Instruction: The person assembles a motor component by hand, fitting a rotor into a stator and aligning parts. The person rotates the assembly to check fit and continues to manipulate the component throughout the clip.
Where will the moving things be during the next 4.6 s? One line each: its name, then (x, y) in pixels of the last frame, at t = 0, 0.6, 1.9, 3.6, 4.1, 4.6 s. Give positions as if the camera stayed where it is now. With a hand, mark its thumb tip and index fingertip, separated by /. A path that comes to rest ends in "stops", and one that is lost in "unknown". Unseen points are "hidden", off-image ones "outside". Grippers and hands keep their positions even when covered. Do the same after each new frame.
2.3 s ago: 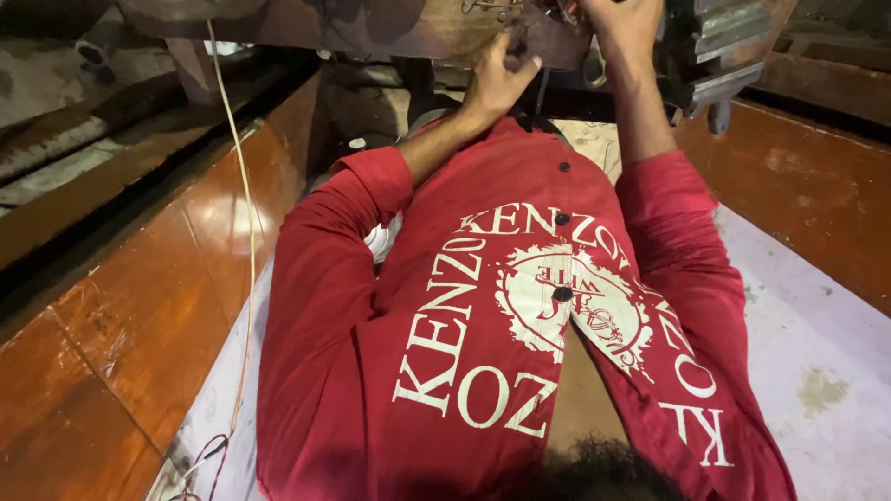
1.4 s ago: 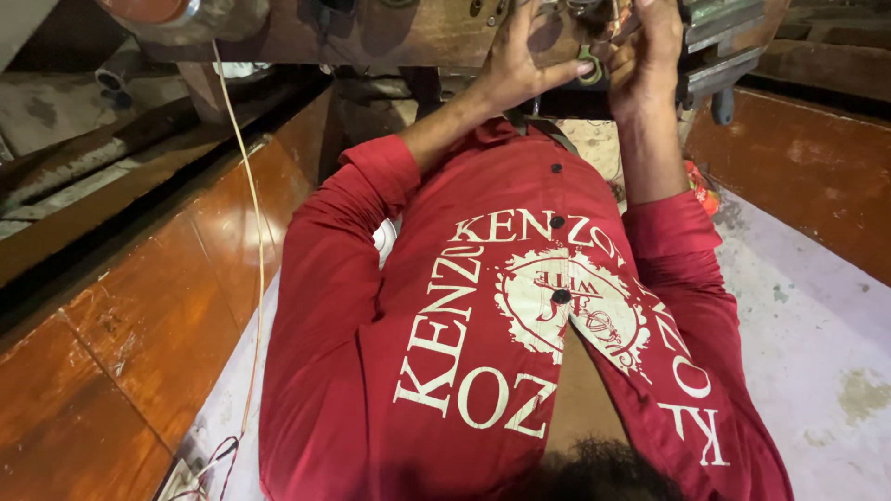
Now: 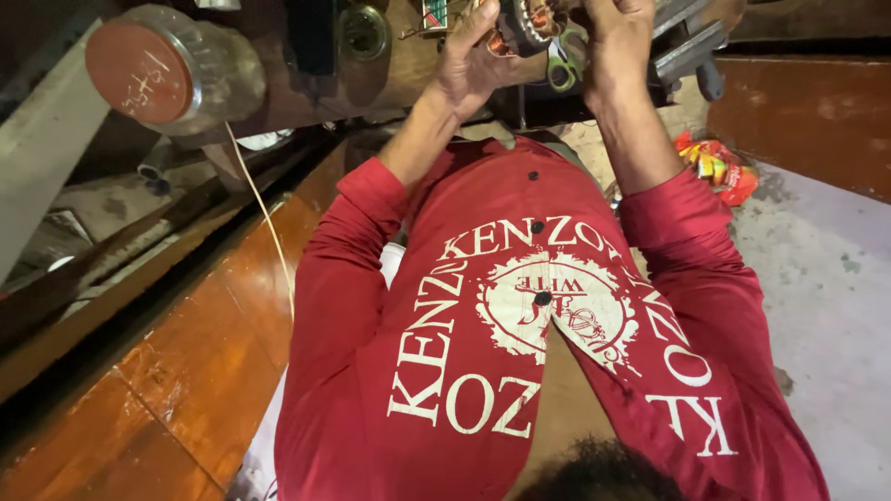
copper-wound motor stator: (526, 22) (531, 15) (530, 2) outside outside outside
right hand: outside (549, 10)/outside outside outside outside outside

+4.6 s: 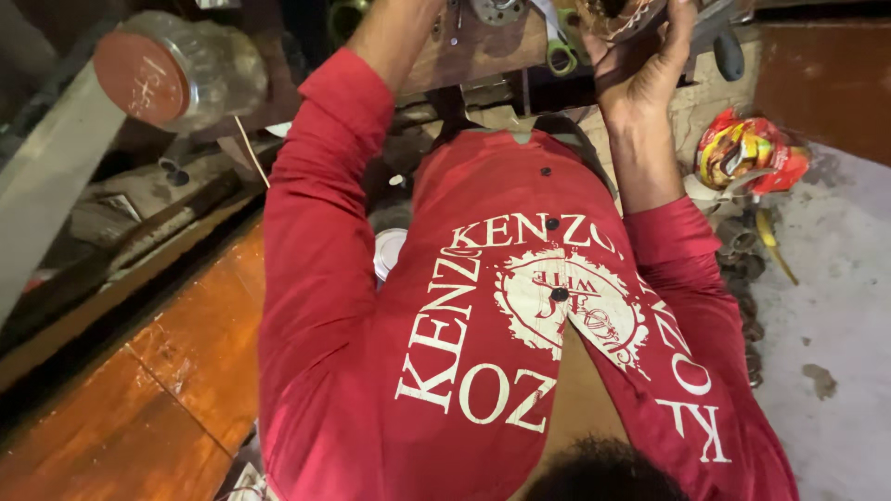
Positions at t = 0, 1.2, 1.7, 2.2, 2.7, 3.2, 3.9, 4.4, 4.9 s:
copper-wound motor stator: (621, 14) (393, 99) (417, 78) (463, 33) (465, 9) (465, 9) hidden hidden hidden
round perforated metal end cover: (497, 7) hidden hidden (487, 20) (451, 82) (406, 132) (389, 117) (374, 152) (398, 161)
left hand: (526, 36)/(527, 12) (424, 107)/(365, 85) (442, 84)/(393, 63) (483, 46)/(433, 2) (395, 46)/(455, 30) (373, 117)/(407, 89) (360, 97)/(401, 75) (431, 156)/(403, 111) (424, 154)/(433, 118)

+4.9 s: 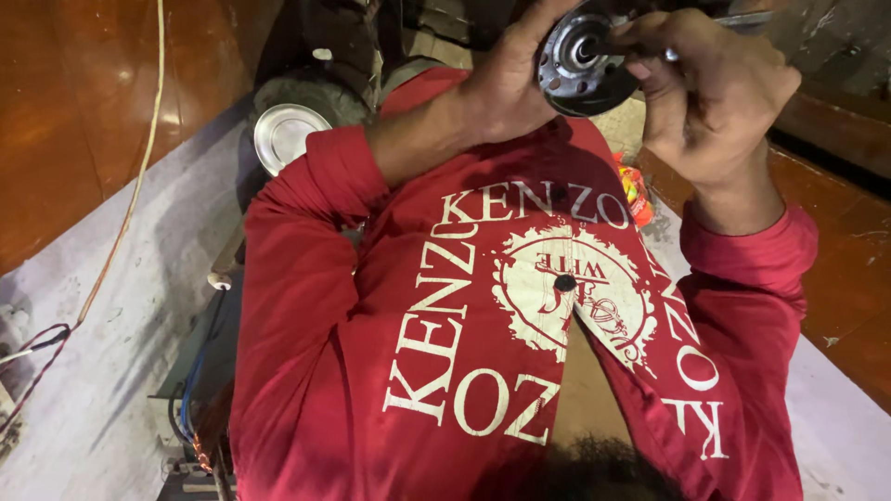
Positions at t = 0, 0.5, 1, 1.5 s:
thin metal rod tool: (635, 52) (619, 61) (632, 53) (621, 51)
left hand: (594, 64)/(610, 18) outside/(606, 36) outside/(621, 28) outside/(619, 30)
right hand: (660, 49)/(651, 47) (643, 57)/(631, 53) (666, 51)/(649, 44) (650, 59)/(657, 61)

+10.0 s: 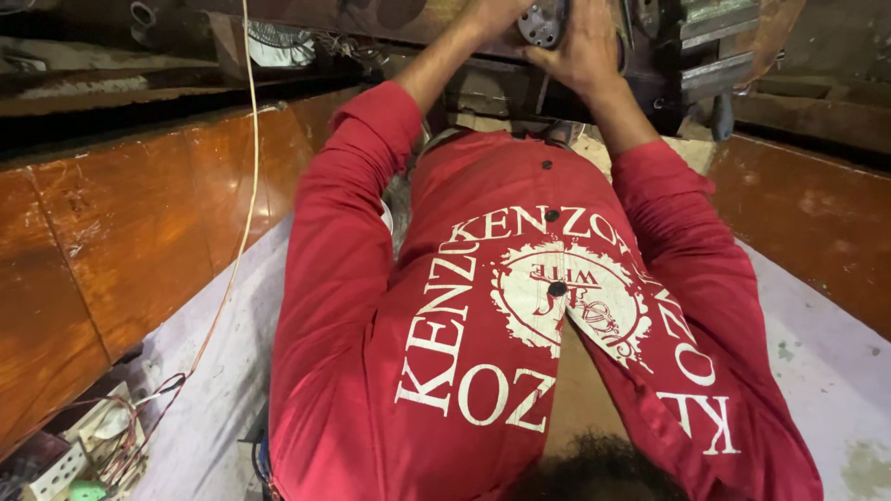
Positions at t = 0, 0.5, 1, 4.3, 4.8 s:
round perforated metal end cover: (542, 21) (537, 23) (533, 25) hidden outside
metal rotor with shaft: hidden hidden hidden (485, 4) (478, 70)

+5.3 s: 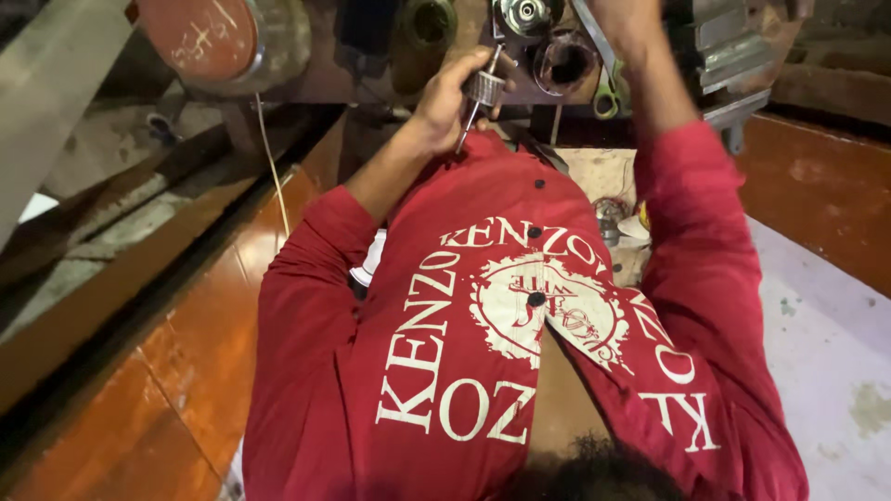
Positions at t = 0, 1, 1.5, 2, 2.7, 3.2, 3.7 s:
metal rotor with shaft: (484, 88) (484, 130) (467, 120) (464, 108) (455, 131) (438, 121) (436, 115)
left hand: (479, 49)/(507, 61) (495, 96)/(507, 99) (462, 71)/(493, 89) (454, 67)/(485, 68) (462, 96)/(480, 83) (436, 85)/(461, 88) (428, 76)/(453, 77)
right hand: outside (507, 117)/(505, 98) unknown

